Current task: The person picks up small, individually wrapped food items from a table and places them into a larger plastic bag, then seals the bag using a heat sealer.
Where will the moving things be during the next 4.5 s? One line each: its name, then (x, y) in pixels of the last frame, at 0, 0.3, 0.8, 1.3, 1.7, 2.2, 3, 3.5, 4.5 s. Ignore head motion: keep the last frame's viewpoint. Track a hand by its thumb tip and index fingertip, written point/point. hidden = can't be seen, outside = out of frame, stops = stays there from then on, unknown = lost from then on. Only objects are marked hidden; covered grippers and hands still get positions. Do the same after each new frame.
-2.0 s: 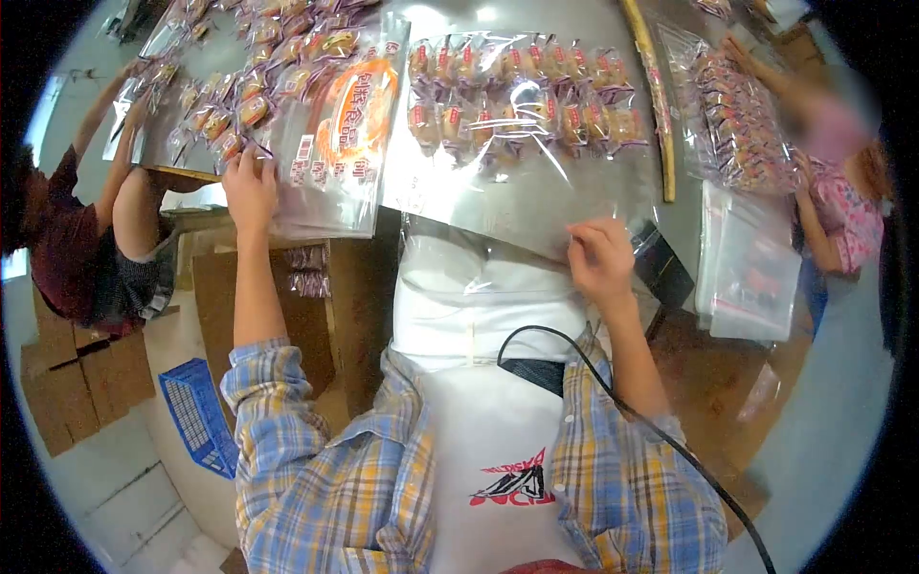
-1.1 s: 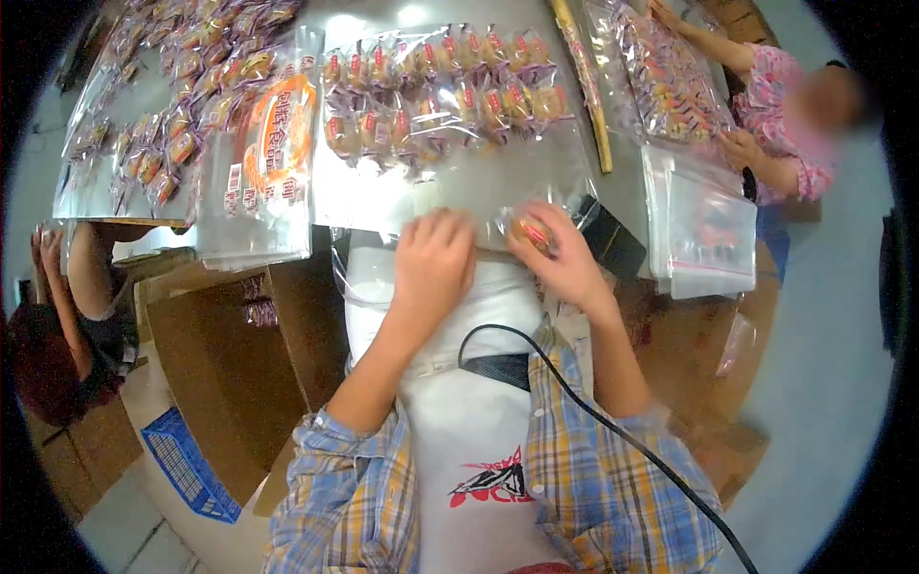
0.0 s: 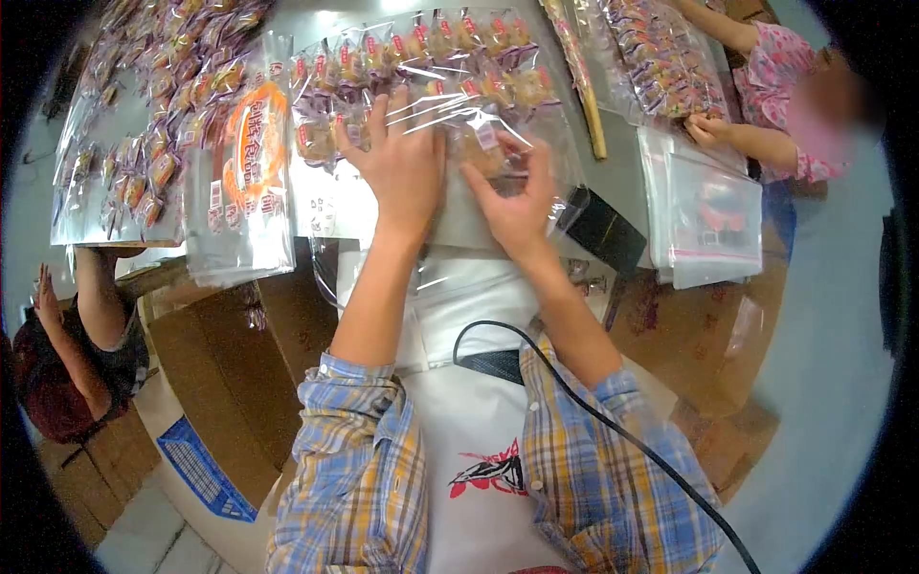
large clear plastic bag of wrapped cakes: (428, 143) (429, 141) (425, 138) (423, 137) (420, 137) (424, 129) (420, 134) (433, 125) (442, 158)
small cake in purple-edged wrapper: (484, 148) (468, 131) (467, 111) hidden hidden hidden hidden hidden hidden
small cake in purple-edged wrapper: hidden hidden hidden hidden hidden hidden hidden (170, 188) (552, 308)
left hand: (437, 134)/(433, 98) (435, 131)/(427, 100) (430, 120)/(415, 102) (411, 135)/(408, 86) (388, 133)/(370, 113) (377, 160)/(304, 156) (207, 165)/(181, 151) (194, 177)/(179, 167) (466, 296)/(458, 262)
right hand: (468, 172)/(502, 138) (456, 150)/(475, 117) (454, 125)/(458, 97) (444, 130)/(439, 75) (415, 129)/(414, 95) (417, 124)/(404, 93) (437, 140)/(431, 100) (446, 169)/(430, 134) (547, 327)/(529, 268)

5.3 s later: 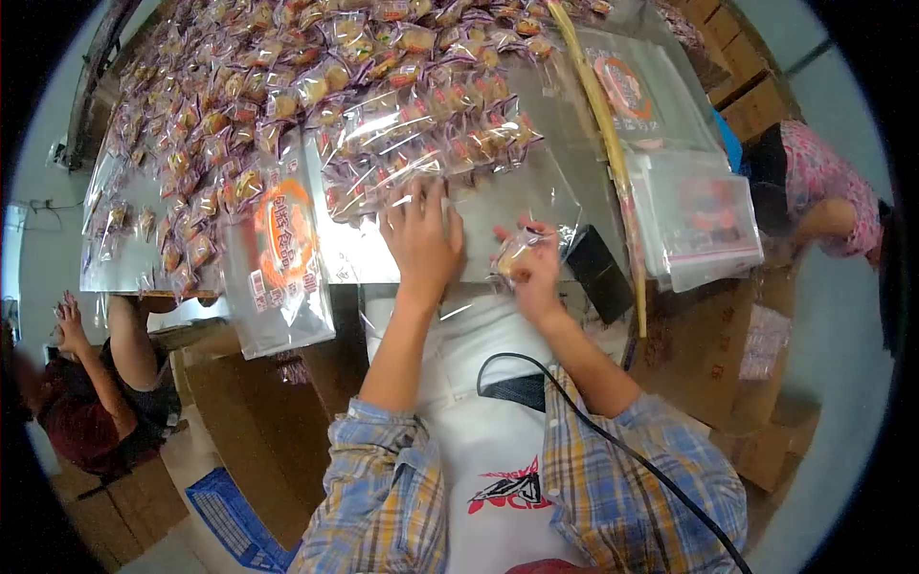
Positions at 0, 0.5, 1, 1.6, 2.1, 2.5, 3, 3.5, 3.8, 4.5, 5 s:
large clear plastic bag of wrapped cakes: (442, 197) (439, 192) (431, 176) (428, 180) (418, 177) stops
small cake in purple-edged wrapper: (517, 258) (474, 191) (459, 166) (456, 158) (446, 161) (432, 163) (441, 158) (440, 148) hidden hidden hidden
left hand: (452, 210)/(436, 179) (445, 189)/(429, 161) (437, 185)/(425, 153) (423, 183)/(415, 157) (431, 179)/(411, 149) (417, 180)/(404, 155) (412, 175)/(398, 152) (411, 175)/(395, 153) (414, 179)/(399, 147) (418, 176)/(405, 146) (401, 174)/(402, 143)
right hand: (511, 255)/(521, 216) (480, 191)/(475, 169) (447, 186)/(448, 149) (445, 172)/(447, 141) (441, 175)/(441, 140) (425, 186)/(443, 145) (442, 173)/(442, 144) (426, 173)/(429, 150) (429, 173)/(422, 138) (434, 169)/(424, 137) (432, 166)/(421, 143)

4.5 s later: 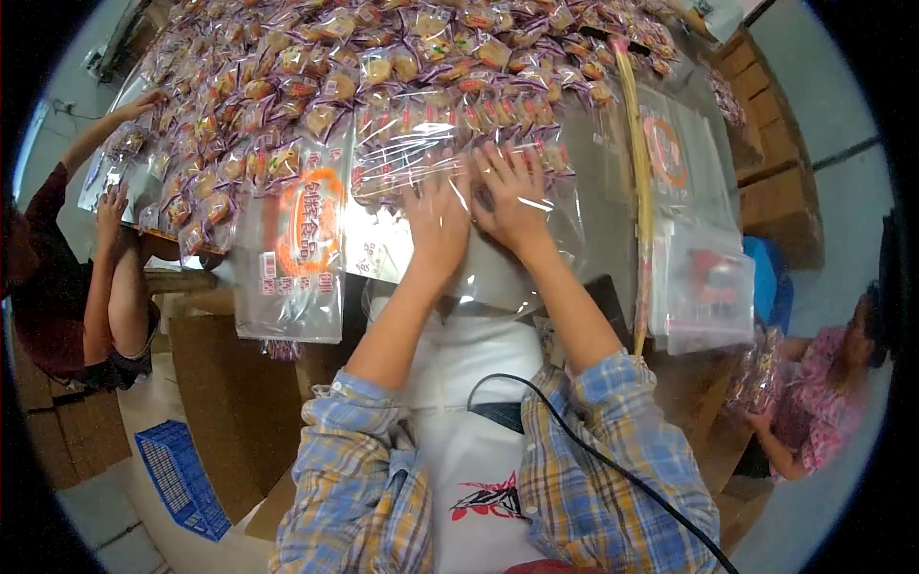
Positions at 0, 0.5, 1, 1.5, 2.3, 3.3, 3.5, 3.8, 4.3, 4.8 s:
left hand: (464, 195)/(459, 162) (448, 189)/(458, 159) (455, 192)/(458, 156) (471, 193)/(456, 160) (465, 184)/(470, 161) (494, 208)/(498, 176) (518, 199)/(525, 162) (522, 186)/(528, 153) (497, 182)/(500, 156) (492, 182)/(497, 155)
right hand: (480, 192)/(480, 158) (478, 187)/(474, 163) (479, 193)/(479, 162) (504, 190)/(499, 156) (499, 179)/(497, 166) (516, 206)/(533, 167) (521, 204)/(527, 163) (530, 187)/(535, 151) (528, 188)/(523, 153) (520, 185)/(512, 155)

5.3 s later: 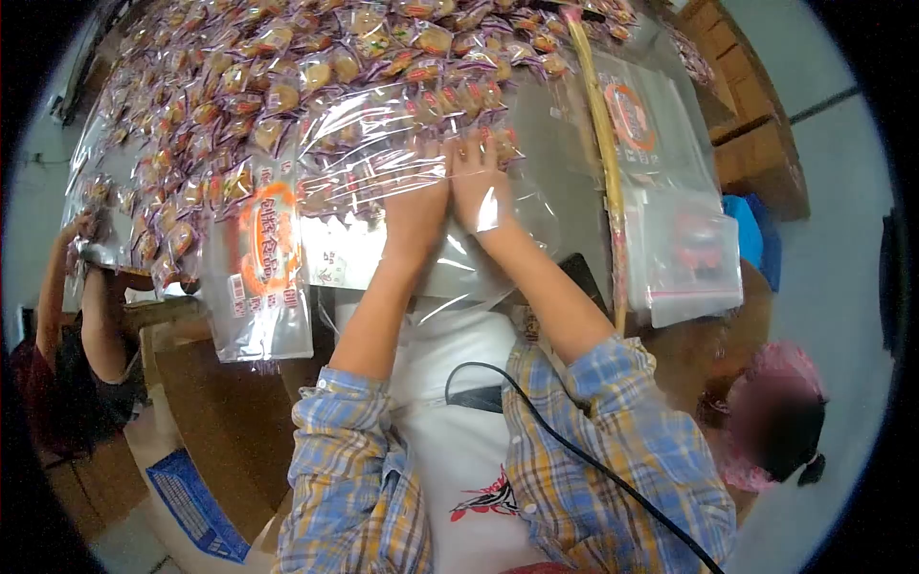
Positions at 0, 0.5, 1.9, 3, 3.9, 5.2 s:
large clear plastic bag of wrapped cakes: (416, 187) (415, 189) (408, 195) (407, 195) (409, 188) (396, 178)
left hand: (437, 182)/(449, 140) (424, 189)/(422, 146) (353, 204)/(349, 168) (323, 246)/(315, 233) (342, 285)/(326, 272) (374, 212)/(371, 217)
right hand: (458, 176)/(454, 138) (441, 199)/(429, 152) (401, 194)/(392, 161) (330, 216)/(303, 185) (318, 208)/(305, 163) (376, 179)/(349, 160)

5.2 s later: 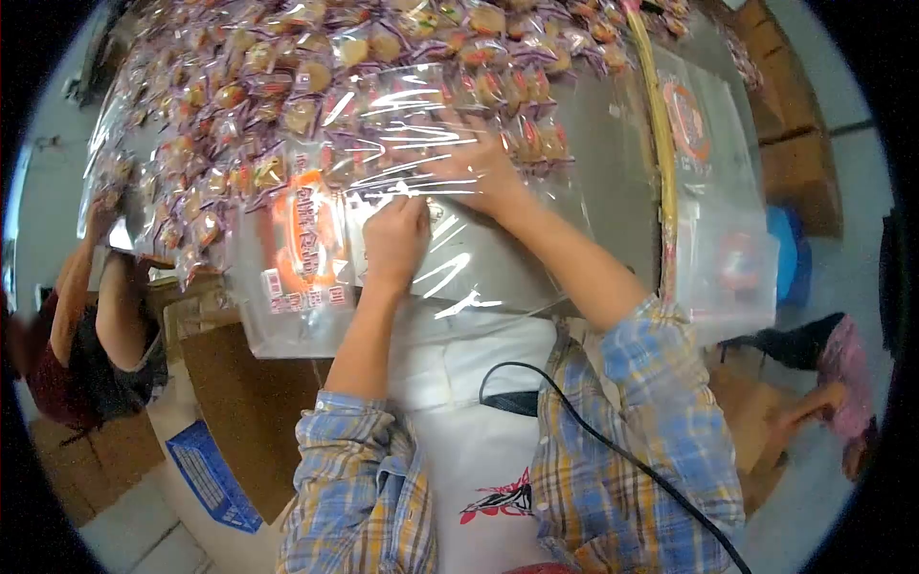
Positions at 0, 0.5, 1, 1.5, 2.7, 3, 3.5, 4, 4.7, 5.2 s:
large clear plastic bag of wrapped cakes: (448, 175) (461, 180) (466, 196) (464, 188) (462, 181) (460, 181) (460, 186) (462, 180) (465, 175) (469, 173)
left hand: (422, 211)/(419, 216) (429, 211)/(429, 200) (423, 211)/(414, 176) (427, 194)/(419, 148) (422, 172)/(417, 135) (405, 184)/(421, 152) (412, 187)/(415, 140) (396, 179)/(391, 140) (409, 163)/(391, 115) (409, 169)/(394, 129)
right hand: (427, 176)/(397, 155) (432, 175)/(403, 142) (500, 203)/(484, 161) (484, 184)/(475, 144) (470, 173)/(472, 132) (471, 176)/(473, 136) (457, 180)/(454, 140) (430, 174)/(416, 140) (441, 174)/(422, 145) (428, 187)/(424, 139)

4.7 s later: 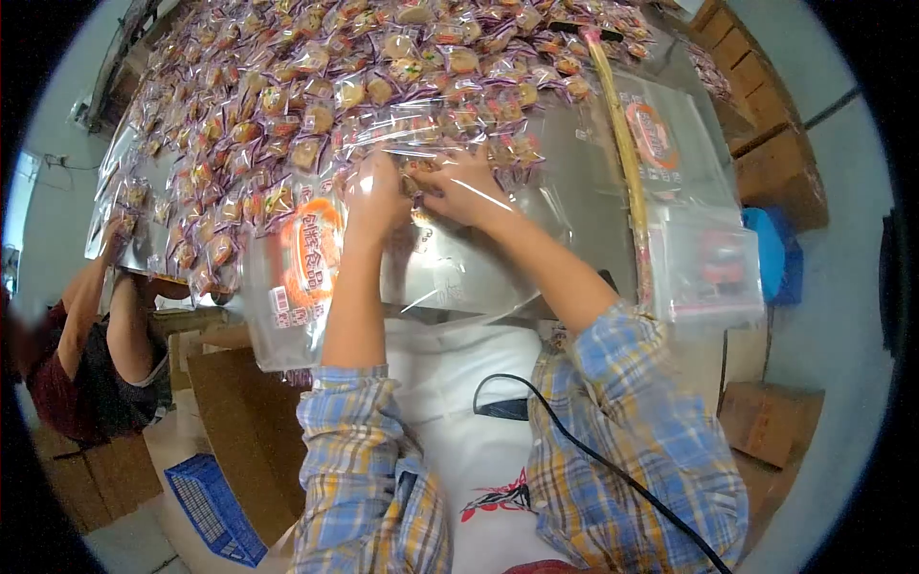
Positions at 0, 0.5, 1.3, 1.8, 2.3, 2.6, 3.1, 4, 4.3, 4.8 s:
left hand: (400, 190)/(383, 149) (400, 194)/(386, 159) (419, 284)/(409, 251) (350, 280)/(343, 262) (333, 284)/(326, 266) (450, 323)/(458, 313) (443, 213)/(430, 183) (452, 196)/(445, 160) (457, 201)/(451, 173) (453, 191)/(444, 159)
right hand: (427, 198)/(410, 173) (417, 210)/(412, 168) (425, 206)/(415, 171) (360, 218)/(338, 207) (366, 222)/(336, 208) (431, 253)/(408, 216) (456, 214)/(459, 178) (472, 198)/(462, 162) (480, 191)/(465, 162) (479, 184)/(470, 144)

